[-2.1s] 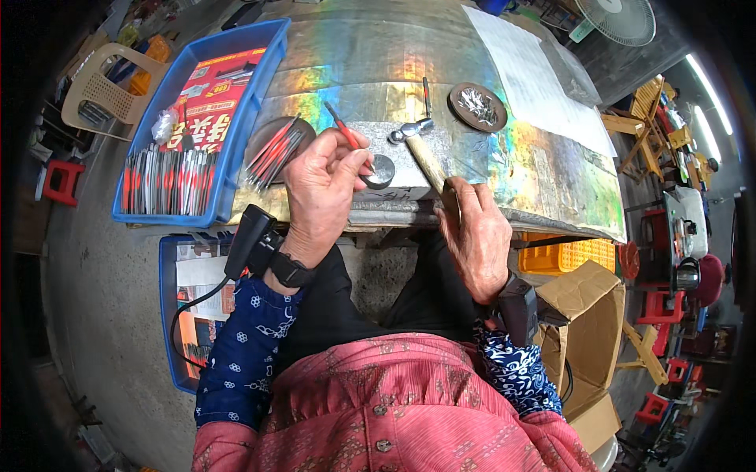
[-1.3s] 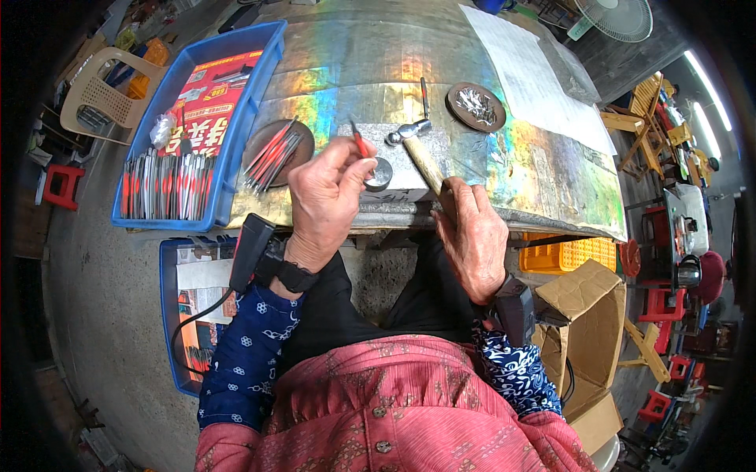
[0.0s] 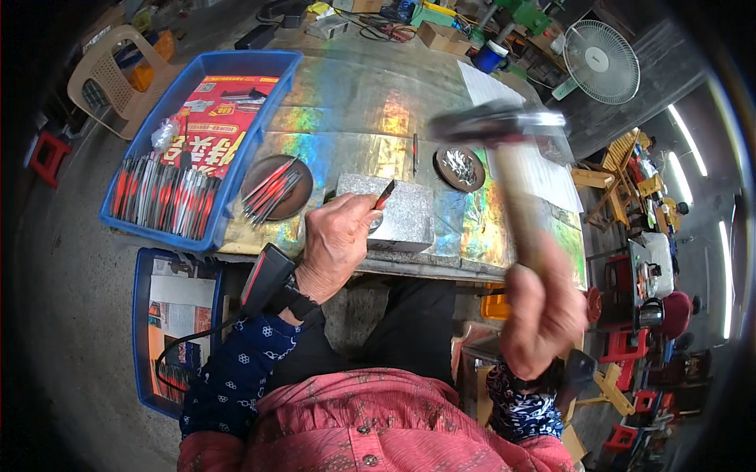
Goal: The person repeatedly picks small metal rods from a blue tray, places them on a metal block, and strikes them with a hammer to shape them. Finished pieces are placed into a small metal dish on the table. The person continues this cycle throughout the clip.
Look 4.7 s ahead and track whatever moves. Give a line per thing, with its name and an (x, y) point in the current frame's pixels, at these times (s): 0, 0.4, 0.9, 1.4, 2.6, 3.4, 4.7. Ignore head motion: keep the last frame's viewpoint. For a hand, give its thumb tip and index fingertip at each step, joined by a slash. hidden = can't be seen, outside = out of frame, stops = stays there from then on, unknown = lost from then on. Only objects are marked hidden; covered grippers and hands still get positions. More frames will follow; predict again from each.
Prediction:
ball-peen hammer with wooden handle: (517, 189) (552, 181) (466, 214) (428, 225) (403, 221) (422, 228) (422, 228)
red-handled metal rod: (383, 199) (382, 199) (380, 198) (271, 187) hidden hidden hidden
left hand: (377, 210)/(375, 200) (375, 211)/(375, 200) (374, 209)/(374, 198) (270, 206)/(269, 184) (181, 182)/(182, 166) (167, 186)/(168, 159) (320, 193)/(326, 181)
right hand: (511, 269)/(529, 230) (547, 264)/(557, 227) (484, 260)/(490, 238) (447, 250)/(455, 229) (425, 260)/(436, 227) (437, 245)/(444, 232) (454, 219)/(459, 211)

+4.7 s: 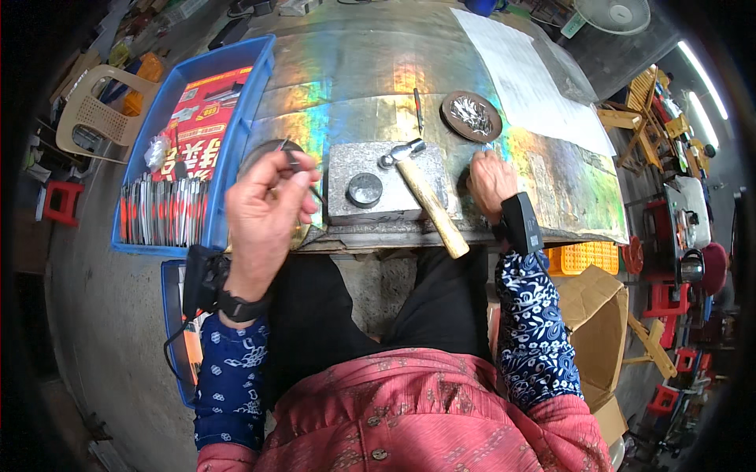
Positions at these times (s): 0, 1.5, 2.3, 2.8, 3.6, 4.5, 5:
ball-peen hammer with wooden handle: (423, 192) (423, 192) (423, 192) (423, 192) (415, 182) (464, 162) (483, 154)
red-handled metal rod: (299, 171) (336, 203) (335, 207) (328, 210) (334, 152) (376, 168) (380, 167)
left hand: (305, 174)/(310, 159) (346, 216)/(357, 202) (349, 220)/(358, 205) (346, 223)/(352, 208) (350, 170)/(353, 160) (370, 181)/(369, 170) (373, 181)/(370, 170)
right hand: (475, 175)/(479, 165) (404, 250)/(400, 239) (395, 252)/(398, 244) (387, 248)/(394, 244) (434, 223)/(445, 194) (493, 211)/(496, 184) (522, 246)/(536, 192)

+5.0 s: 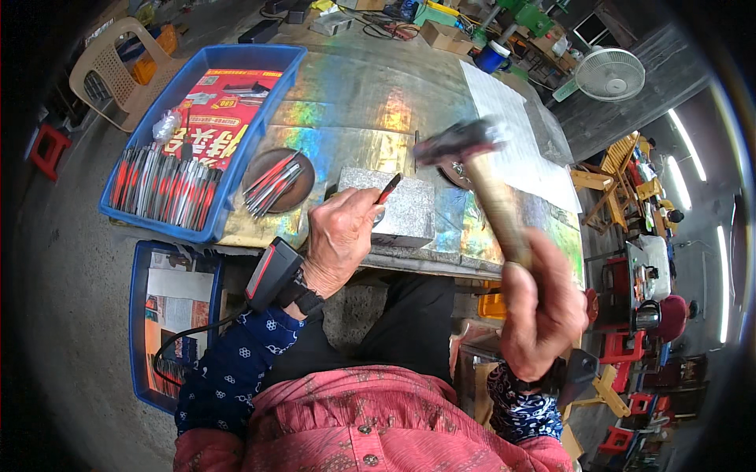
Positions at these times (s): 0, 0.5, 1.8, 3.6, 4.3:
ball-peen hammer with wooden handle: (494, 195) (470, 191) (414, 214) (408, 209) (423, 217)
red-handled metal rod: (385, 194) (386, 193) (268, 167) hidden hidden
left hand: (377, 205)/(376, 195) (375, 206)/(375, 193) (281, 185)/(283, 175) (191, 182)/(194, 159) (173, 187)/(175, 154)
right hand: (506, 266)/(520, 228) (495, 253)/(499, 217) (433, 248)/(439, 218) (416, 252)/(429, 221) (455, 220)/(460, 209)

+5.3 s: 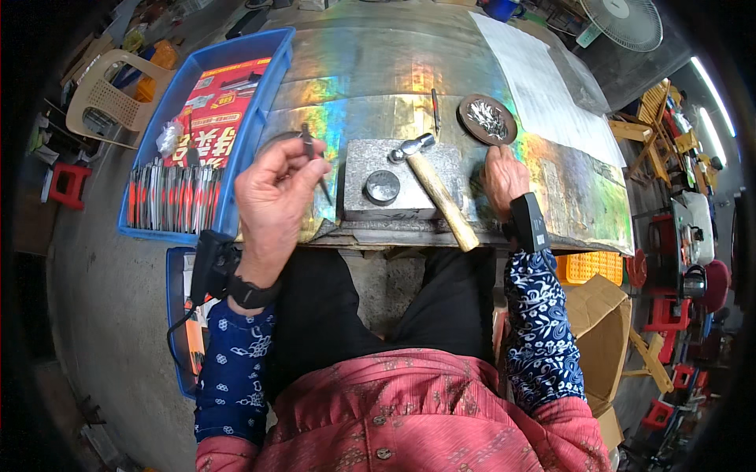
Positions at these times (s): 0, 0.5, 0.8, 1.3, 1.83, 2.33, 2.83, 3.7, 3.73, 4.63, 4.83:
ball-peen hammer with wooden handle: (435, 189) (435, 189) (435, 189) (435, 189) (435, 189) (435, 189) (435, 189) (426, 178) (427, 178) (467, 171) (584, 148)
red-handled metal rod: (313, 158) (350, 170) (344, 169) (350, 189) (351, 196) (352, 206) (338, 172) (363, 147) (363, 147) (395, 166) (397, 163)
left hand: (321, 164)/(317, 144) (360, 189)/(355, 177) (360, 190)/(356, 175) (372, 211)/(379, 193) (371, 215)/(378, 197) (370, 221)/(378, 203) (354, 185)/(361, 174) (377, 168)/(379, 158) (377, 168)/(380, 159) (389, 180)/(390, 167) (389, 180)/(390, 168)
right hand: (490, 167)/(493, 162) (486, 181)/(487, 171) (468, 203)/(466, 194) (415, 245)/(414, 235) (410, 247)/(412, 240) (406, 251)/(411, 246) (424, 223)/(433, 213) (444, 220)/(456, 190) (445, 220)/(456, 190) (515, 241)/(527, 203) (565, 257)/(591, 199)

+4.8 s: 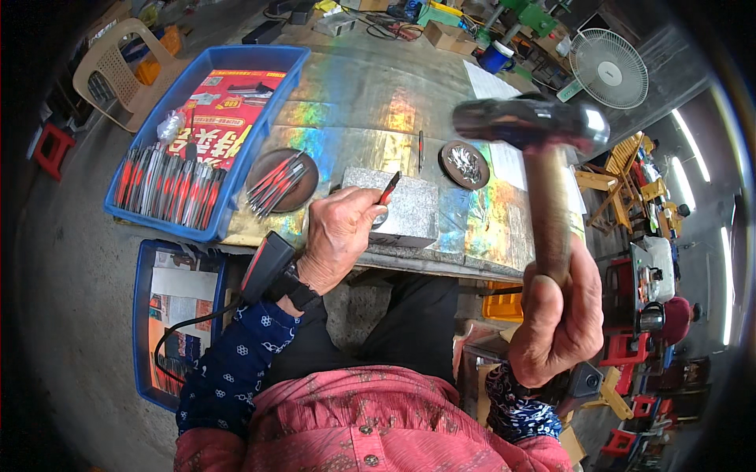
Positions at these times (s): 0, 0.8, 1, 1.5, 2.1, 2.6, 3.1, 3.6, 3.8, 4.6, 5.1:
ball-peen hammer with wooden handle: (547, 189) (460, 194) (469, 197) (436, 209) (411, 206) (410, 205) (409, 203) (409, 203) (412, 207) (421, 214) (421, 214)
red-handled metal rod: (387, 192) (384, 195) (387, 193) (323, 164) (270, 167) hidden hidden hidden hidden hidden hidden
red-handled metal rod: hidden hidden hidden hidden hidden hidden hidden hidden hidden (197, 159) (326, 176)
left hand: (379, 206)/(381, 195) (377, 206)/(379, 195) (378, 206)/(380, 195) (342, 190)/(349, 180) (275, 188)/(272, 169) (266, 195)/(269, 187) (239, 181)/(250, 165) (192, 179)/(194, 157) (184, 181)/(188, 152) (199, 159)/(206, 151) (334, 182)/(338, 173)
right hand: (529, 268)/(550, 227) (486, 250)/(489, 220) (490, 244)/(495, 216) (452, 242)/(459, 220) (425, 244)/(433, 215) (425, 245)/(433, 215) (426, 245)/(435, 212) (425, 245)/(435, 213) (420, 247)/(433, 219) (460, 220)/(461, 214) (454, 215)/(458, 210)

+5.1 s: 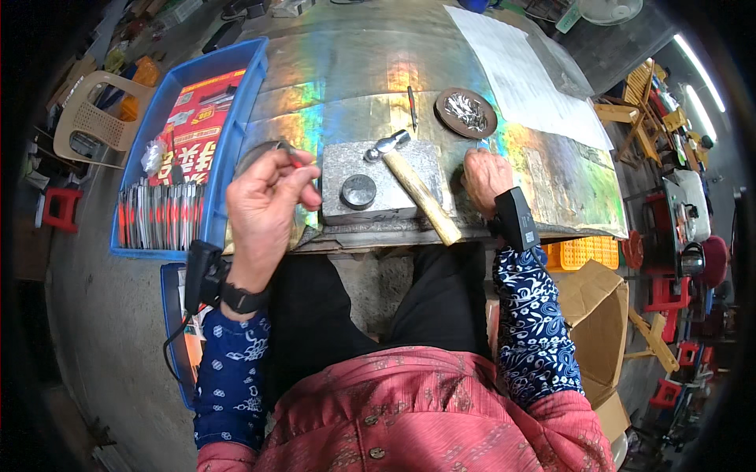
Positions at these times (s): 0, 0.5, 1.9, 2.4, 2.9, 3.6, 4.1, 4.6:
ball-peen hammer with wooden handle: (413, 185) (413, 185) (413, 185) (413, 185) (413, 185) (403, 172) (406, 170) (451, 157)
red-handled metal rod: (298, 165) (328, 169) (329, 201) (328, 208) (316, 191) (330, 155) (352, 169) (369, 167)
left hand: (308, 169)/(311, 159) (337, 181)/(336, 170) (342, 213)/(351, 199) (340, 218)/(348, 203) (334, 200)/(340, 191) (347, 172)/(349, 164) (357, 177)/(357, 177) (365, 182)/(363, 172)
right hand: (467, 170)/(470, 164) (473, 179)/(475, 173) (391, 244)/(391, 232) (388, 246)/(394, 238) (383, 234)/(392, 227) (428, 219)/(434, 186) (434, 215)/(437, 183) (489, 218)/(506, 188)

